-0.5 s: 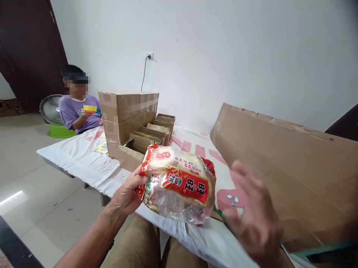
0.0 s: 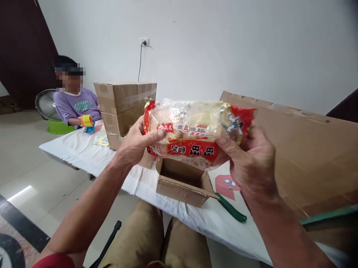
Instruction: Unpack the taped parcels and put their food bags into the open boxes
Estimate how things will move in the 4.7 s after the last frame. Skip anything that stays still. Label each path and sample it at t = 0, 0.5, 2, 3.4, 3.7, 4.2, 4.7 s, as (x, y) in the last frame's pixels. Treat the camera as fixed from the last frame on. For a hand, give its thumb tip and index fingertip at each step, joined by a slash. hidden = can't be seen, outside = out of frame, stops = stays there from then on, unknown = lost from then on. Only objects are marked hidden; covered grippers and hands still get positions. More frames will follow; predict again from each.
red and clear rice cracker bag: (196, 132) (166, 119) (133, 155) (141, 145) stops
small open cardboard box: (183, 181) (183, 181) (183, 181) (183, 181) (183, 181) (186, 175) (128, 155)
left hand: (165, 131)/(161, 116) (136, 108)/(131, 100) (134, 171)/(137, 160) (143, 157)/(143, 147) (142, 163)/(143, 151) (165, 178)/(162, 164) (113, 159)/(103, 150)
right hand: (218, 136)/(231, 120) (188, 118)/(195, 106) (142, 166)/(153, 160) (136, 222)/(130, 211) (177, 267)/(165, 261) (197, 194)/(205, 180) (145, 172)/(149, 157)

